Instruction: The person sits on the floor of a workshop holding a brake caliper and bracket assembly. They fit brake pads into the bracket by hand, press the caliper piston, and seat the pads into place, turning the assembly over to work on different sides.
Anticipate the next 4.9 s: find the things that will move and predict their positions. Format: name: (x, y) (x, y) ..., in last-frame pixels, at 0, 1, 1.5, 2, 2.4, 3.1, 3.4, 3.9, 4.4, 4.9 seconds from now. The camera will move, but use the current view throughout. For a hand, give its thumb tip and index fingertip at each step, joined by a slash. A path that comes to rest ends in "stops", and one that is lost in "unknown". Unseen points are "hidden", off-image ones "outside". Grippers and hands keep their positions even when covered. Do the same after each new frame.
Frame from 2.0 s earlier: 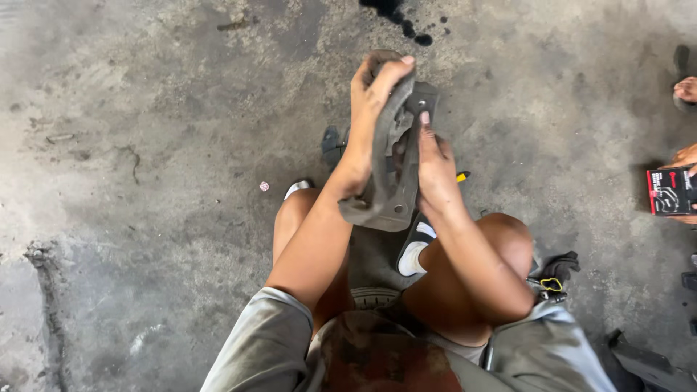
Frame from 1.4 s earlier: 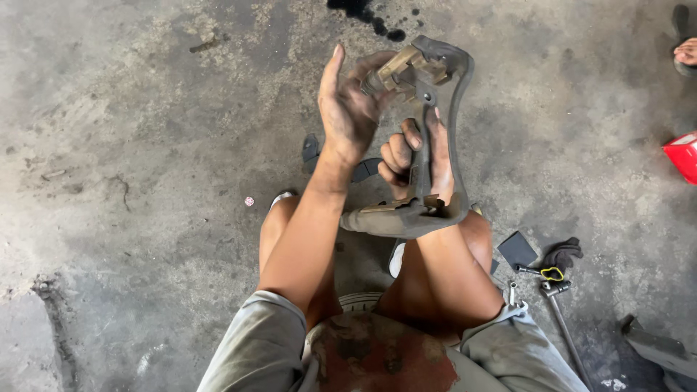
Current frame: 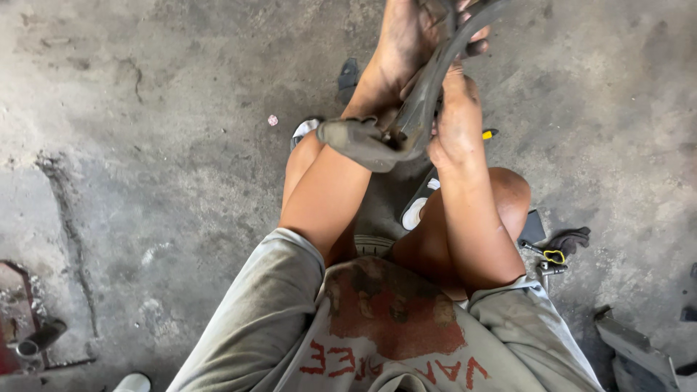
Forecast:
grey metal brake caliper bracket: (416, 98) (393, 84) (346, 62) (353, 73) (376, 79) (406, 89) (404, 95) (385, 94) (365, 71) (373, 84)
small folded piece of sandpaper: hidden hidden (499, 62) (494, 30) (516, 34) (459, 68) (460, 55) hidden hidden hidden
left hand: outside outside outside outside outside/(427, 1) outside outside outside outside outside
right hand: (461, 53)/(418, 83) (430, 62)/(416, 104) (499, 76)/(482, 22) (511, 23)/(477, 13) (527, 28)/(517, 14) (454, 79)/(465, 62) (448, 70)/(454, 60) (410, 105)/(394, 78) (397, 102)/(383, 74) (401, 104)/(395, 56)

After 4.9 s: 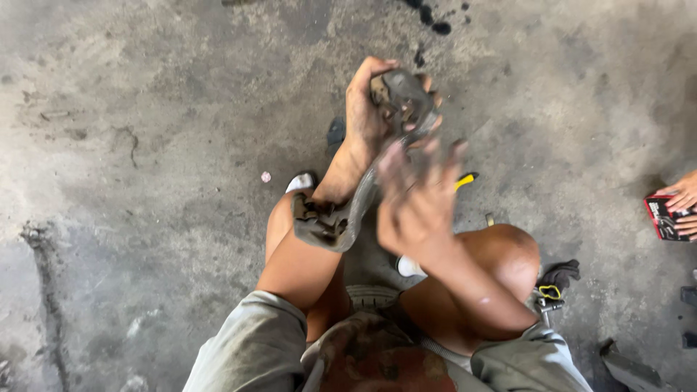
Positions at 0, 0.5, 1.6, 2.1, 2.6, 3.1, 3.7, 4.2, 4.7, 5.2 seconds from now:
grey metal brake caliper bracket: (370, 169) (368, 176) (372, 179) (384, 179) (376, 173) (373, 164) (364, 159) (367, 163) (373, 182) (377, 182)
left hand: (383, 60)/(406, 78) (384, 65)/(402, 95) (389, 67)/(417, 76) (403, 70)/(430, 79) (395, 67)/(434, 85) (371, 63)/(432, 87) (374, 50)/(418, 94) (385, 57)/(411, 101) (396, 69)/(421, 107) (397, 68)/(428, 103)
right hand: (397, 187)/(390, 150) (416, 179)/(411, 140) (403, 183)/(391, 163) (407, 189)/(388, 182) (399, 198)/(384, 178) (369, 224)/(350, 211) (368, 208)/(352, 196) (394, 192)/(372, 167) (426, 185)/(431, 142) (437, 196)/(451, 132)

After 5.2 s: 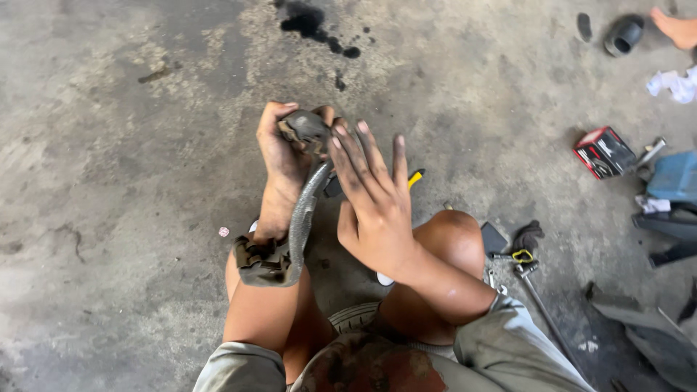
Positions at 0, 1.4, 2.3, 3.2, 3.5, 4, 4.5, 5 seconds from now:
left hand: (287, 99)/(325, 121) (281, 97)/(288, 137) (279, 98)/(288, 141) (287, 102)/(297, 126) (292, 106)/(317, 128) (294, 102)/(311, 120) (299, 107)/(320, 135) (293, 103)/(311, 114)
right hand: (354, 198)/(338, 140) (349, 198)/(330, 139) (318, 178)/(325, 147) (321, 179)/(335, 129) (330, 177)/(338, 130) (333, 176)/(344, 130) (336, 180)/(348, 133) (334, 185)/(345, 135)

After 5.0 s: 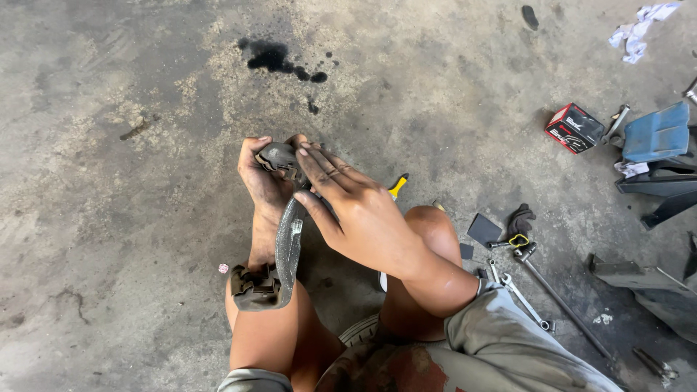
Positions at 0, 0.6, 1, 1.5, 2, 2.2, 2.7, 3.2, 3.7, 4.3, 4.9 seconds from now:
small folded piece of sandpaper: hidden hidden hidden hidden hidden (320, 201) (317, 165) (318, 186) (325, 183) (328, 173) (330, 180)
left hand: (261, 134)/(280, 141) (261, 137)/(290, 154) (261, 134)/(297, 144) (257, 134)/(288, 149) (259, 139)/(288, 147) (242, 135)/(271, 161) (251, 140)/(284, 166) (266, 139)/(298, 167) (276, 142)/(306, 168) (273, 139)/(311, 158) (274, 138)/(299, 165)
right hand: (303, 201)/(305, 154) (306, 204)/(307, 155) (305, 200)/(302, 155) (306, 200)/(299, 161) (302, 184)/(300, 156) (334, 190)/(328, 178) (328, 163)/(330, 153) (322, 194)/(328, 185) (328, 187)/(330, 177) (335, 176)/(335, 170) (332, 183)/(337, 175)

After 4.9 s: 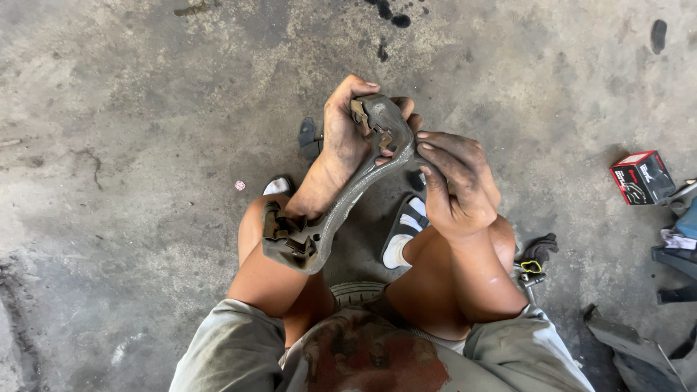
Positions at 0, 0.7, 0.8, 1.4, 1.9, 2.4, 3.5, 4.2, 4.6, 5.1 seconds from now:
left hand: (367, 78)/(381, 120) (384, 87)/(418, 121) (385, 87)/(414, 126) (384, 89)/(419, 117) (384, 90)/(405, 136) (381, 88)/(407, 131) (377, 94)/(412, 128) (375, 91)/(406, 125) (375, 96)/(387, 139) (376, 94)/(384, 140)
right hand: (419, 156)/(431, 150) (428, 157)/(437, 158) (431, 159)/(438, 158) (430, 157)/(436, 158) (436, 159)/(437, 157) (429, 156)/(435, 157) (431, 155)/(435, 155) (428, 157)/(430, 153) (423, 165)/(425, 160) (426, 172)/(424, 165)

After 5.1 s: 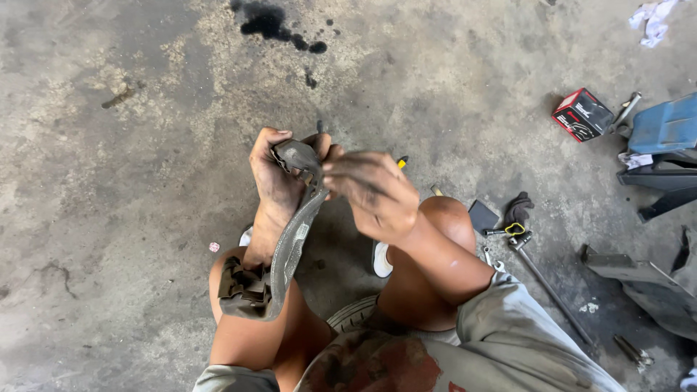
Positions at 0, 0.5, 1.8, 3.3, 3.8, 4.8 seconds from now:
grey metal brake caliper bracket: (292, 231) (287, 235) (293, 234) (302, 292) (298, 286) (297, 273)
small folded piece of sandpaper: hidden hidden (343, 130) (356, 207) (369, 232) (372, 224)
left hand: (280, 127)/(304, 164) (276, 125)/(311, 153) (284, 129)/(308, 164) (334, 197)/(366, 211) (319, 195)/(328, 203) (316, 179)/(345, 192)
right hand: (343, 182)/(334, 179) (339, 177)/(338, 175) (354, 136)/(351, 129) (371, 203)/(372, 199) (376, 223)/(377, 228) (364, 207)/(375, 222)

